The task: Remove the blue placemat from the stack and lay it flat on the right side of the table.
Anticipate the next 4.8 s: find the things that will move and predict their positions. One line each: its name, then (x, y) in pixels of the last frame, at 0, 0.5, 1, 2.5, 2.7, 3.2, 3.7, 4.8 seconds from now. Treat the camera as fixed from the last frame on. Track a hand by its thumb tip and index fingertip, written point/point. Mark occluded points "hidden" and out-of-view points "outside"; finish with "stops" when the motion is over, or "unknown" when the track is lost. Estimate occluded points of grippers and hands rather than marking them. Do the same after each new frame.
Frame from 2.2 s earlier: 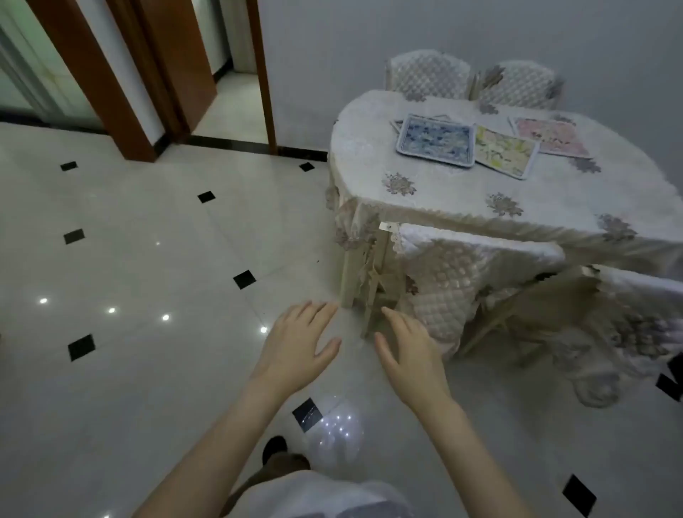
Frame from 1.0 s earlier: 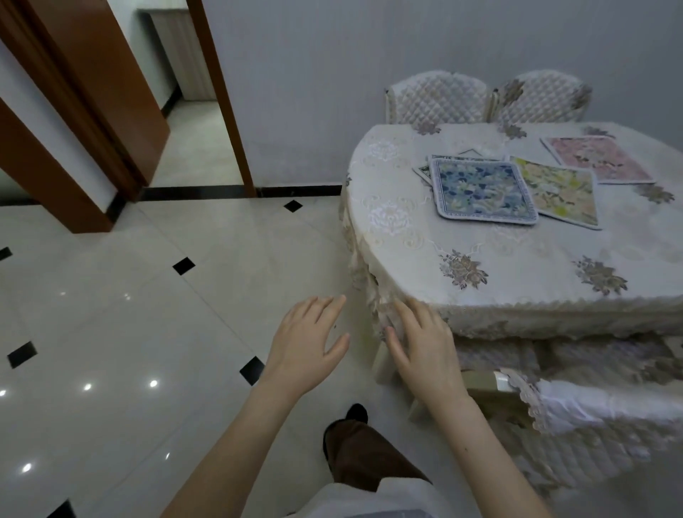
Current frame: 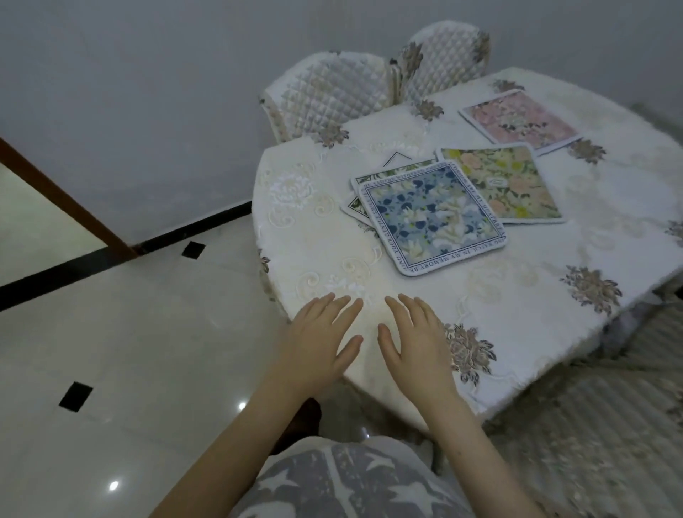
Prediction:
blue floral placemat: (429, 214) (429, 214) (429, 214) (438, 226) (456, 244) (492, 302) (492, 303) (496, 309)
left hand: (357, 336)/(356, 302) (307, 248)/(319, 232) (362, 233)/(373, 217) (393, 193)/(403, 183) (409, 209)/(418, 198) (441, 270)/(447, 258) (446, 290)/(458, 275) (401, 212)/(410, 201)
right hand: (385, 328)/(391, 303) (342, 268)/(356, 251) (390, 244)/(404, 230) (449, 268)/(473, 266) (474, 291)/(498, 287) (535, 363)/(559, 357) (509, 348)/(531, 345) (423, 236)/(444, 232)

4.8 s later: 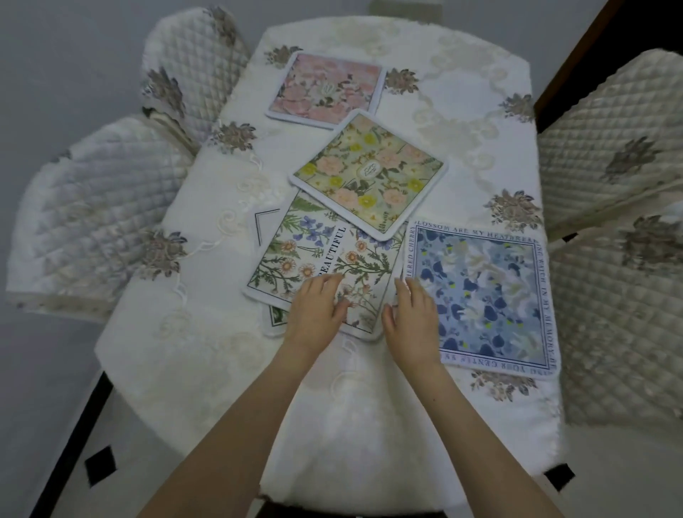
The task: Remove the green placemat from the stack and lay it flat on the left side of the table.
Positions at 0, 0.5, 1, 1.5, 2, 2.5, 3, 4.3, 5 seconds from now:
green wildflower placemat: (329, 260) (332, 256) (334, 258) (329, 265) (296, 288) (246, 250) (202, 223) (215, 231) (214, 233)
white floral placemat: (272, 278) (272, 278) (272, 278) (272, 278) (272, 278) (272, 278) (272, 278) (272, 278) (315, 250)
left hand: (345, 298)/(338, 274) (285, 283)/(269, 254) (270, 279)/(254, 254) (255, 275)/(262, 254) (231, 305)/(237, 296) (169, 273)/(177, 258) (133, 233)/(142, 224) (199, 258)/(200, 235) (312, 233)/(312, 208)
right hand: (389, 304)/(399, 280) (353, 301)/(374, 282) (371, 305)/(404, 286) (373, 298)/(380, 269) (329, 308)/(334, 266) (265, 271)/(269, 231) (218, 246)/(226, 219) (218, 260)/(229, 237) (327, 263)/(348, 249)

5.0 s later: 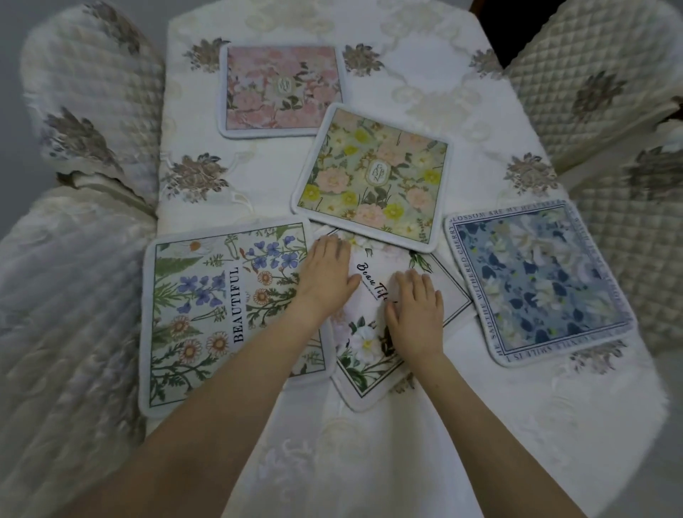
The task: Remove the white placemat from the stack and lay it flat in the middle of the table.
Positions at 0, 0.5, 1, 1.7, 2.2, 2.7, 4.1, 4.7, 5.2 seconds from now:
white floral placemat: (374, 290) (370, 293) (375, 320) (382, 325) (378, 325) (374, 326) (396, 393) (423, 438) (438, 435)
left hand: (359, 270)/(344, 240) (360, 251)/(339, 227) (369, 279)/(352, 254) (335, 376)/(315, 332) (323, 380)/(305, 332) (326, 365)/(306, 321) (327, 424)/(285, 418) (350, 455)/(323, 462) (342, 464)/(332, 470)
right hand: (389, 299)/(401, 274) (397, 276)/(418, 251) (404, 312)/(429, 282) (339, 346)/(335, 318) (320, 319)/(321, 297) (334, 279)/(326, 257) (367, 334)/(370, 299) (432, 347)/(429, 336) (473, 341)/(456, 326)

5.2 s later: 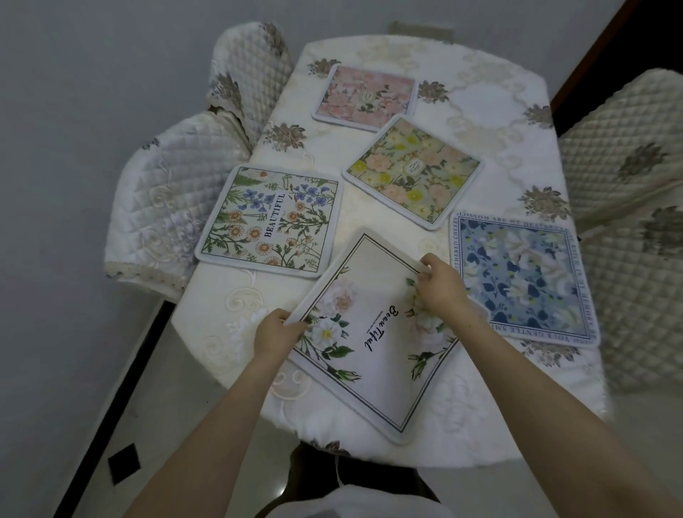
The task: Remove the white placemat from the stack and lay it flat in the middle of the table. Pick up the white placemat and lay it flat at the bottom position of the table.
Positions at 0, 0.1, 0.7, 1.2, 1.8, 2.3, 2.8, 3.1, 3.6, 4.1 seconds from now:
white floral placemat: (378, 328) (385, 324) (411, 306) (421, 301) (535, 392) outside outside outside outside outside
left hand: (305, 324)/(297, 322) (305, 323)/(298, 320) (356, 319)/(356, 306) (392, 291)/(395, 280) (507, 359)/(522, 354) outside outside outside outside outside
right hand: (428, 276)/(420, 264) (438, 275)/(432, 264) (478, 293)/(475, 289) (470, 304)/(469, 292) (602, 445)/(602, 425) outside outside outside outside outside

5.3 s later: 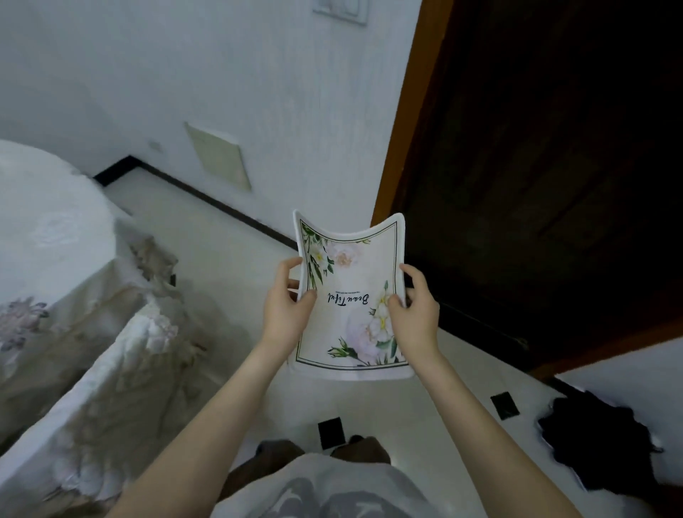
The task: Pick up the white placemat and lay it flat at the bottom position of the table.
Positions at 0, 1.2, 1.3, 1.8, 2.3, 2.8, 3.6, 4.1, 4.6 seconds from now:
white floral placemat: (349, 298) (158, 145) (148, 135) (87, 101) (1, 123) outside outside outside (7, 192)
left hand: (313, 292)/(305, 260) (127, 146)/(104, 130) (118, 137)/(95, 122) (59, 102)/(33, 89) outside outside outside (5, 185)/outside (31, 197)/(21, 211)
right hand: (394, 297)/(396, 265) (186, 127)/(173, 106) (173, 116)/(159, 96) (103, 79)/(84, 63) (7, 94)/outside outside outside outside outside

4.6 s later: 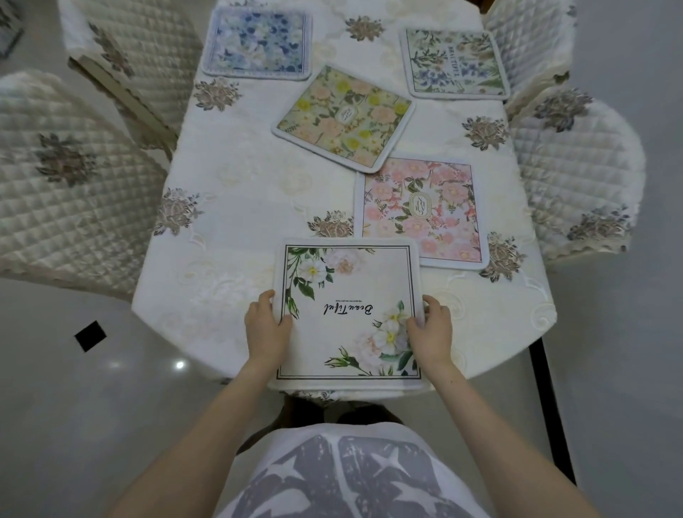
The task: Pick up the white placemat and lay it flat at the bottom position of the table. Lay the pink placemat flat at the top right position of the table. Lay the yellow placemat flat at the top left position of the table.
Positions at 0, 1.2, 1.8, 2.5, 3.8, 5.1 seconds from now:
pink floral placemat: (420, 208) (420, 208) (419, 208) (458, 185) stops
yellow floral placemat: (345, 115) (345, 115) (345, 115) (345, 115) (345, 115) (277, 152)
left hand: (287, 315)/(275, 293) (395, 199)/(385, 179) (380, 210)/(359, 202) (414, 192)/(407, 183) (348, 150)/(336, 134) (206, 179)/(209, 175)
right hand: (412, 320)/(421, 297) (467, 217)/(473, 206) (478, 216)/(485, 211) (520, 189)/(519, 180) (391, 159)/(396, 149) (338, 187)/(341, 170)

